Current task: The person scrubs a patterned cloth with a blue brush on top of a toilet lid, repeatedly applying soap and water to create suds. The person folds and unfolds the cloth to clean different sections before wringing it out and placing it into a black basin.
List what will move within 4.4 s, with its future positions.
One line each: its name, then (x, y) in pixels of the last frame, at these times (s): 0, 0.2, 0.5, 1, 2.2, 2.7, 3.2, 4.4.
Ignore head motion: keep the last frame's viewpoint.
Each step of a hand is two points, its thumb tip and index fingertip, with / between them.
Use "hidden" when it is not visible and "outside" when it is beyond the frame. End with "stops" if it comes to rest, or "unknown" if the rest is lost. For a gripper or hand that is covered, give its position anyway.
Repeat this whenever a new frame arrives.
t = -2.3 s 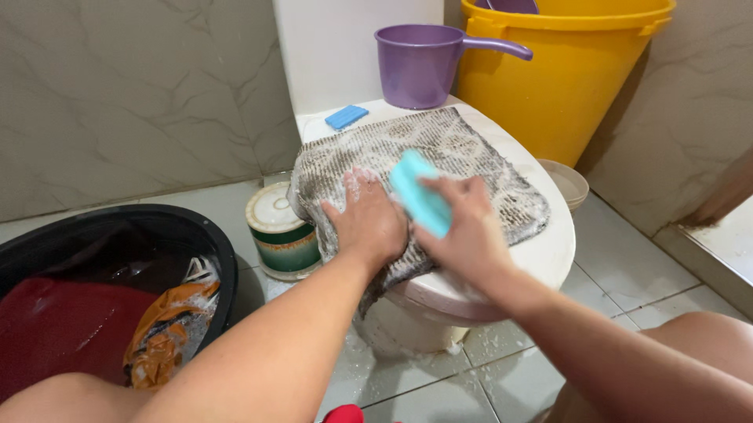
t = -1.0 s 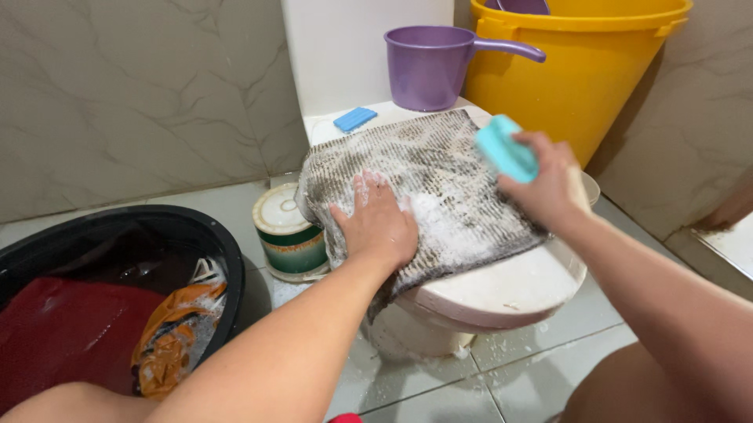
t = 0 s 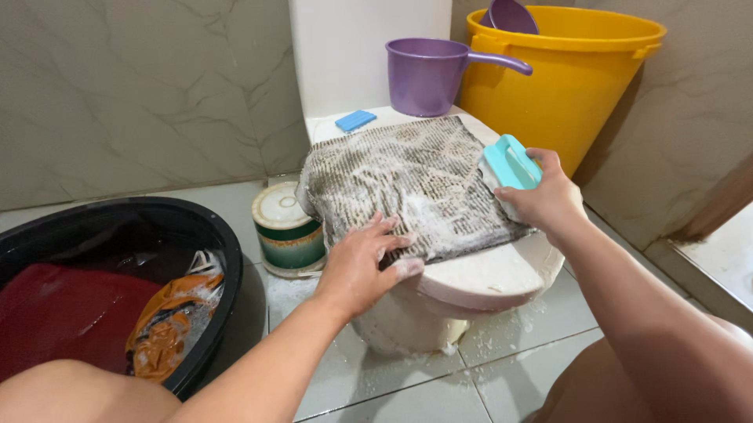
gray-brown striped cloth: (409, 192) (407, 192) (400, 192) (409, 183) (400, 202) (412, 199) (416, 196) (421, 205)
light blue scrub brush: (511, 168) (503, 167) (494, 172) (520, 142) (486, 187) (444, 123) (514, 106) (473, 142)
left hand: (416, 268)/(408, 240) (417, 269)/(410, 239) (414, 266)/(408, 240) (394, 233)/(391, 226) (338, 233)/(333, 233) (387, 269)/(361, 258) (334, 200)/(326, 196) (399, 197)/(391, 171)
right hand: (497, 194)/(532, 156) (493, 202)/(524, 153) (485, 207)/(507, 154) (518, 155)/(542, 141) (494, 193)/(498, 189) (455, 135)/(455, 131) (528, 110)/(524, 104) (468, 161)/(486, 149)

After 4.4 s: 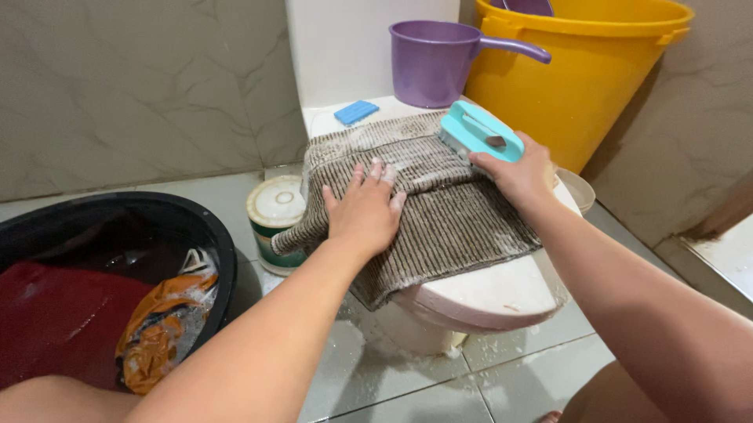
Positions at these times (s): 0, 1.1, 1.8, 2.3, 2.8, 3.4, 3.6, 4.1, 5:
gray-brown striped cloth: (424, 206) (433, 210) (434, 215) (434, 203) (434, 204) (437, 206) (437, 208) (464, 197) (421, 205)
light blue scrub brush: (480, 136) (415, 148) (415, 162) (454, 152) (500, 133) (452, 140) (431, 153) (378, 174) (411, 141)
left hand: (400, 198)/(390, 169) (408, 190)/(381, 162) (412, 194)/(378, 162) (411, 192)/(377, 162) (410, 193)/(378, 164) (411, 195)/(380, 165) (411, 199)/(368, 164) (339, 204)/(334, 218) (310, 220)/(306, 213)
right hand: (475, 157)/(494, 144) (415, 178)/(426, 131) (430, 192)/(440, 144) (455, 184)/(471, 139) (493, 159)/(516, 120) (448, 172)/(460, 125) (433, 182)/(441, 136) (389, 208)/(394, 159) (401, 167)/(416, 120)

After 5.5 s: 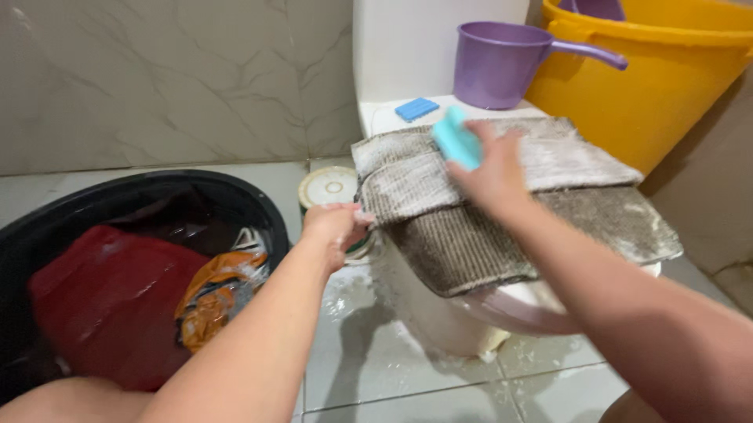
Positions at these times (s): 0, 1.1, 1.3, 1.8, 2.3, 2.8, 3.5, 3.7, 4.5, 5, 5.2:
gray-brown striped cloth: (476, 211) (494, 206) (490, 206) (496, 208) (497, 208) (491, 213) (500, 210) (503, 219) (498, 220) (499, 222) (506, 218)
light blue scrub brush: (456, 140) (545, 152) (616, 149) (610, 145) (510, 148) (502, 177) (624, 150) (635, 169) (598, 153) (477, 158) (614, 136)
left hand: (367, 217)/(362, 207) (457, 210)/(418, 179) (460, 215)/(420, 176) (455, 208)/(421, 177) (456, 210)/(428, 175) (458, 216)/(431, 175) (447, 199)/(440, 198) (453, 194)/(442, 195) (458, 182)/(445, 163) (458, 196)/(446, 170) (459, 197)/(449, 169)
right hand: (452, 166)/(466, 121) (537, 178)/(562, 134) (598, 169)/(642, 134) (595, 163)/(629, 130) (506, 176)/(524, 132) (502, 212)/(515, 165) (648, 140)/(631, 145) (668, 155)/(648, 161) (593, 168)/(610, 163) (484, 196)/(486, 146) (605, 156)/(619, 117)

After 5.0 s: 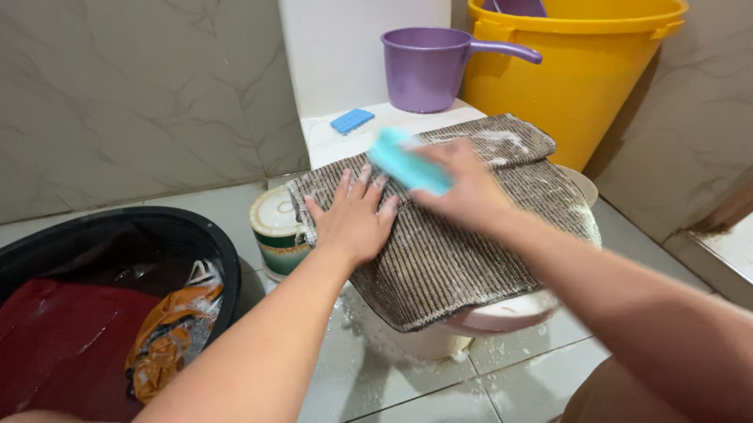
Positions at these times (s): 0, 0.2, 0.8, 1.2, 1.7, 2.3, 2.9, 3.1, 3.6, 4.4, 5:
gray-brown striped cloth: (438, 223) (443, 219) (451, 221) (437, 224) (464, 219) (454, 215) (452, 211) (433, 221) (442, 222) (444, 222) (441, 230)
light blue scrub brush: (408, 162) (537, 126) (531, 121) (428, 155) (368, 197) (324, 212) (290, 196) (424, 130) (429, 150) (536, 137) (502, 189)
left hand: (393, 202)/(381, 177) (394, 203)/(384, 175) (394, 205)/(384, 175) (392, 203)/(379, 172) (351, 225)/(311, 220) (322, 227)/(319, 221) (325, 228)/(322, 225) (325, 230)/(307, 224) (379, 227)/(360, 185) (389, 218)/(362, 188) (382, 198)/(371, 198)
right hand: (420, 198)/(416, 149) (531, 146)/(540, 107) (522, 131)/(538, 101) (436, 181)/(440, 138) (381, 232)/(379, 189) (347, 238)/(339, 195) (306, 225)/(293, 182) (425, 155)/(432, 117) (439, 180)/(442, 139) (529, 159)/(555, 125) (518, 200)/(517, 164)

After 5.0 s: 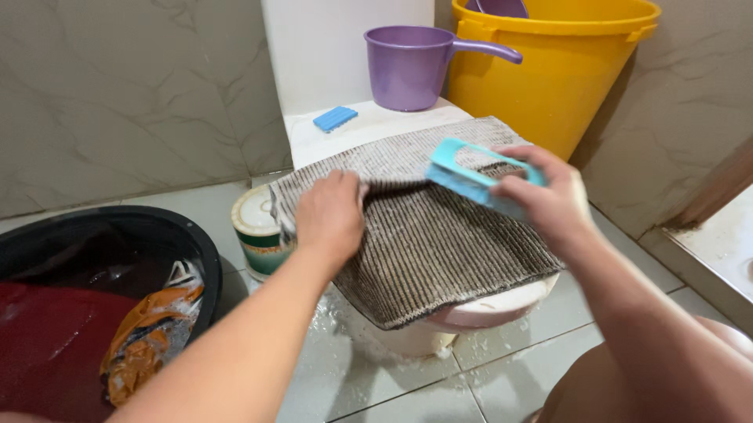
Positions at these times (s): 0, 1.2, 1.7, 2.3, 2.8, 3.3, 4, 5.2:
light blue scrub brush: (482, 180) (536, 166) (525, 168) (524, 155) (404, 139) (402, 130) (377, 139) (450, 127)
left hand: (365, 190)/(354, 190) (399, 151)/(398, 150) (346, 163)/(311, 120) (339, 210)/(308, 209) (391, 195)/(358, 163) (388, 196)/(357, 164) (388, 198)/(357, 165) (314, 190)/(304, 196)
right hand: (498, 190)/(497, 155) (533, 178)/(562, 155) (520, 189)/(548, 154) (524, 176)/(550, 142) (404, 170)/(414, 130) (399, 160)/(409, 122) (383, 166)/(387, 126) (439, 150)/(458, 111)

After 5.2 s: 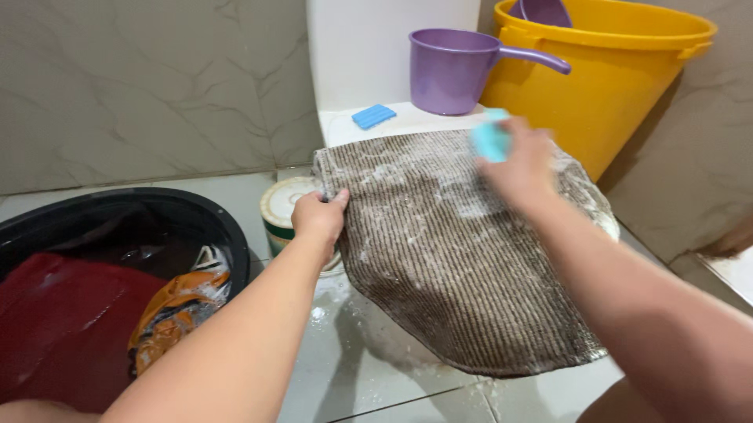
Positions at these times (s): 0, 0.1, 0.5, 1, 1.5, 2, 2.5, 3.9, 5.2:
gray-brown striped cloth: (465, 241) (467, 252) (464, 244) (469, 245) (472, 233) (477, 238) (467, 240) (477, 244) (463, 198)
light blue scrub brush: (491, 136) (409, 156) (445, 129) (424, 125) (341, 188) (360, 176) (481, 150) (590, 149) (623, 117)
left hand: (347, 192)/(336, 197) (350, 197)/(337, 203) (346, 202)/(339, 210) (347, 205)/(338, 210) (334, 213)/(336, 205) (338, 197)/(330, 208) (374, 190)/(347, 176) (383, 201)/(374, 176) (360, 147)/(355, 157)
right hand: (478, 160)/(500, 121) (409, 186)/(419, 144) (437, 152)/(452, 114) (416, 142)/(431, 107) (352, 220)/(346, 175) (369, 209)/(367, 166) (471, 180)/(496, 140) (594, 145)/(590, 151) (634, 112)/(613, 120)

